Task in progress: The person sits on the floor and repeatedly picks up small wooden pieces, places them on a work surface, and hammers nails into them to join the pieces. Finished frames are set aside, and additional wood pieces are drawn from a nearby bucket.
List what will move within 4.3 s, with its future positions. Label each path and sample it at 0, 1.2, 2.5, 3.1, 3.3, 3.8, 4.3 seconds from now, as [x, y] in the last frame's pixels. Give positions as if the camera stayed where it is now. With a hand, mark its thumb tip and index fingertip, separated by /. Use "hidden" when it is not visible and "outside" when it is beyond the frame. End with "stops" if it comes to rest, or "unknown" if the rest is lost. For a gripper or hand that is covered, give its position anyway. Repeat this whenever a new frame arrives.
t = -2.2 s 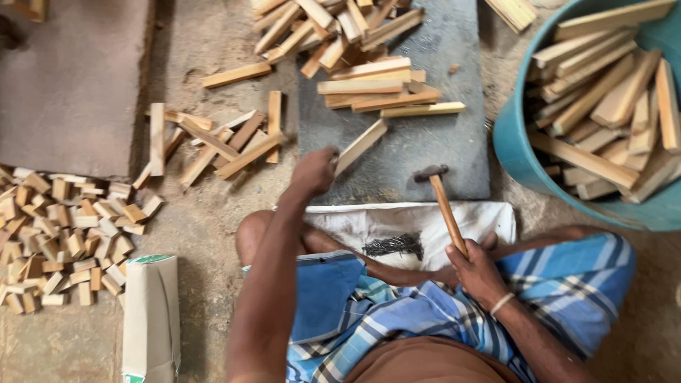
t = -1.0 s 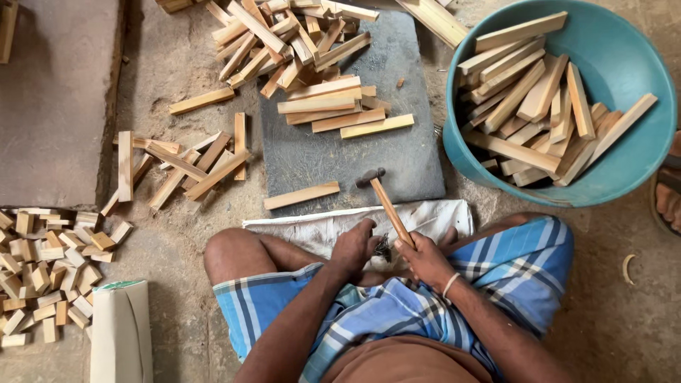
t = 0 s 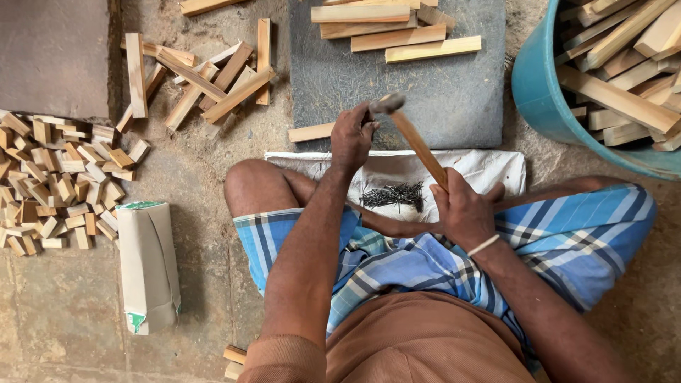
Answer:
hammer with wooden handle: [417, 144] [450, 154] [436, 156] [419, 135] [412, 137] [428, 136] [428, 136]
pale wooden slat: [328, 130] [354, 119] [336, 124] stops
left hand: [376, 124]/[371, 104] [324, 111]/[293, 105] [371, 110]/[372, 96] [372, 111]/[370, 100] [375, 110]/[372, 99] [372, 114]/[370, 100] [374, 123]/[373, 107]
right hand: [434, 188]/[443, 177] [453, 192]/[457, 207] [439, 190]/[436, 195] [436, 180]/[445, 164] [432, 181]/[439, 163] [442, 179]/[452, 170] [441, 185]/[451, 182]

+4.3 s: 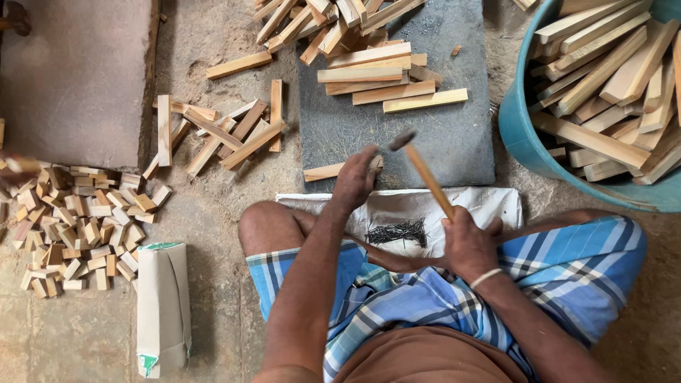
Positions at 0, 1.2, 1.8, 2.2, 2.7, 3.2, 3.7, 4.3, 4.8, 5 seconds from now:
hammer with wooden handle: [427, 178] [464, 179] [460, 193] [457, 193] [429, 186] [430, 194] [413, 185] [413, 182] [452, 190] [439, 186]
pale wooden slat: [342, 169] [200, 151] stops
yellowish wooden slat: [425, 101] [413, 128] [354, 171] [354, 171] [354, 171] [343, 171] [340, 171] [342, 168] [357, 157] [362, 161]
left hand: [376, 167]/[375, 153] [378, 142]/[383, 148] [408, 225]/[419, 207] [402, 216]/[408, 211] [398, 205]/[400, 197] [377, 161]/[375, 148] [377, 166]/[373, 152] [363, 163]/[367, 142] [334, 149]/[314, 146] [351, 175]/[341, 165]
right hand: [442, 223]/[452, 221] [483, 222]/[486, 199] [462, 224]/[459, 223] [456, 222]/[456, 226] [435, 220]/[434, 221] [439, 227]/[430, 228] [434, 223]/[445, 218] [435, 224]/[445, 218] [455, 227]/[457, 238] [446, 222]/[447, 234]

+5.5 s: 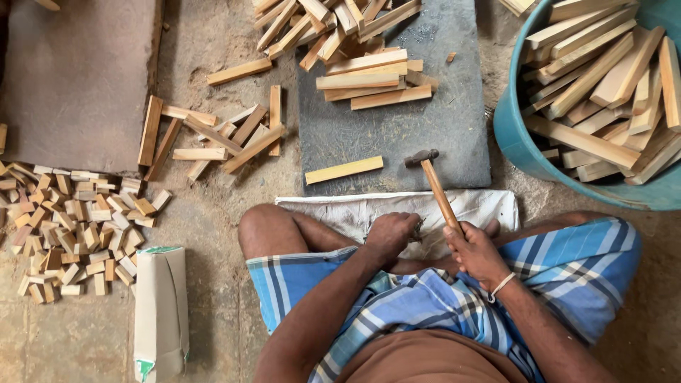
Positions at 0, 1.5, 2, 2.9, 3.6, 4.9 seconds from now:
hammer with wooden handle: [439, 196] [446, 180] [432, 184] [459, 187] [437, 177] [433, 192]
yellowish wooden slat: [344, 170] [342, 175] [339, 173] [228, 137] stops
pale wooden slat with orange edge: [358, 81] [358, 81] [358, 81] [380, 131] [356, 164] [333, 173]
left hand: [410, 232]/[412, 227] [373, 169]/[370, 149] [367, 175]/[371, 158] [364, 139]/[375, 144] [362, 176]/[366, 162] [370, 165]/[368, 150]
right hand: [444, 231]/[447, 241] [458, 231]/[467, 217] [451, 229]/[459, 205] [487, 227]/[487, 199] [427, 197]/[436, 180] [437, 223]/[435, 231]

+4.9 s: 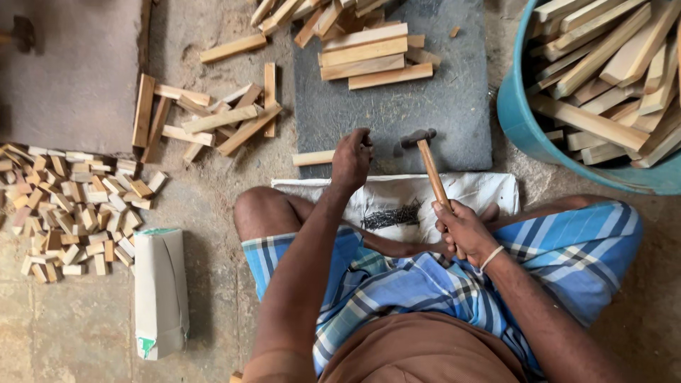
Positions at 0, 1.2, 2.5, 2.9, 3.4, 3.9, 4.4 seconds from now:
hammer with wooden handle: [433, 176] [423, 163] [435, 177] [433, 180] [424, 167] [488, 189] [462, 175]
pale wooden slat with orange edge: [331, 156] [334, 157] [339, 154] [339, 154] [336, 158] [338, 157] [238, 123]
left hand: [369, 148]/[368, 133] [373, 155]/[370, 133] [407, 216]/[414, 211] [380, 168]/[381, 157] [377, 151]/[372, 136] [363, 148]/[360, 124] [290, 132]/[292, 118]
right hand: [436, 208]/[435, 215] [441, 206]/[450, 196] [442, 214]/[444, 225] [443, 213]/[437, 217] [437, 215]/[446, 206] [454, 219]/[461, 209] [482, 214]/[486, 189]

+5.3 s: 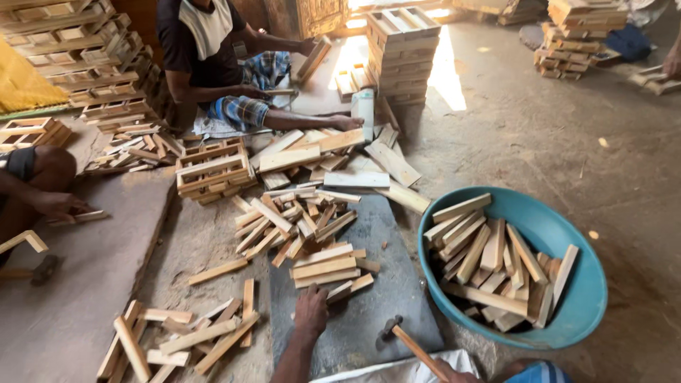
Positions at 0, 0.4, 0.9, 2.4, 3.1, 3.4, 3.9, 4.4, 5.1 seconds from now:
hammer with wooden handle: [415, 349] [417, 361] [386, 362] [395, 366] [405, 354] [371, 363] [414, 366] [383, 372] [403, 373]
light brown wooden slat: [332, 294] [327, 351] [318, 352] [303, 363] [305, 363] [305, 362] [326, 342] [308, 358] [308, 358]
left hand: [324, 304]/[330, 289] outside/[339, 354] outside [338, 349]/[336, 334] [343, 358]/[330, 331] [341, 357]/[331, 330] [304, 346]/[284, 341] outside [328, 356]/[331, 345]
right hand: [433, 377]/[426, 353] outside/[434, 382] outside/[393, 379] outside outside/[423, 382] outside outside outside outside

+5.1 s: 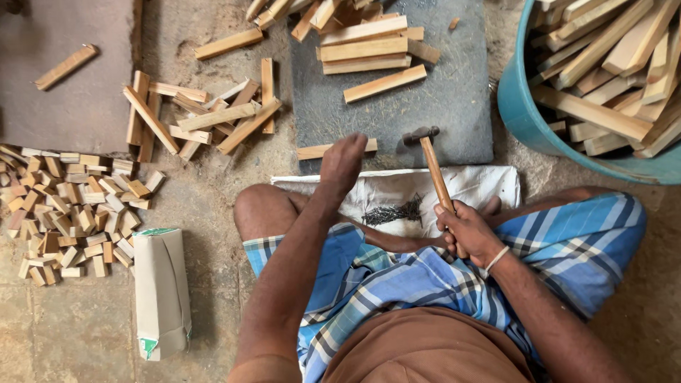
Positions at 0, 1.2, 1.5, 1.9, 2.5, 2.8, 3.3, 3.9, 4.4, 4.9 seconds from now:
hammer with wooden handle: [436, 176] [412, 160] [464, 171] [460, 164] [451, 166] [416, 164] [429, 167] [428, 172] [408, 166] [405, 163]
light brown wooden slat: [336, 149] [334, 151] [225, 110] [204, 63] stops
orange-brown wooden slat: [384, 83] [384, 83] [384, 83] [399, 82] [343, 147] [343, 147] [343, 147] [336, 147] stops
left hand: [358, 150]/[362, 139] [371, 154]/[370, 131] [297, 123]/[298, 99] [376, 109]/[374, 105] [381, 183]/[386, 169] [407, 207]/[413, 202] [403, 194]/[402, 188] [370, 140]/[367, 129] [372, 139]/[369, 134] [361, 141]/[359, 125]
right hand: [437, 208]/[441, 219] [433, 206]/[445, 198] [476, 208]/[482, 178] [483, 205]/[490, 177] [456, 202]/[454, 201] [425, 199]/[423, 201] [436, 202]/[438, 210] [433, 209]/[431, 211] [430, 202]/[442, 193] [430, 204]/[441, 191]

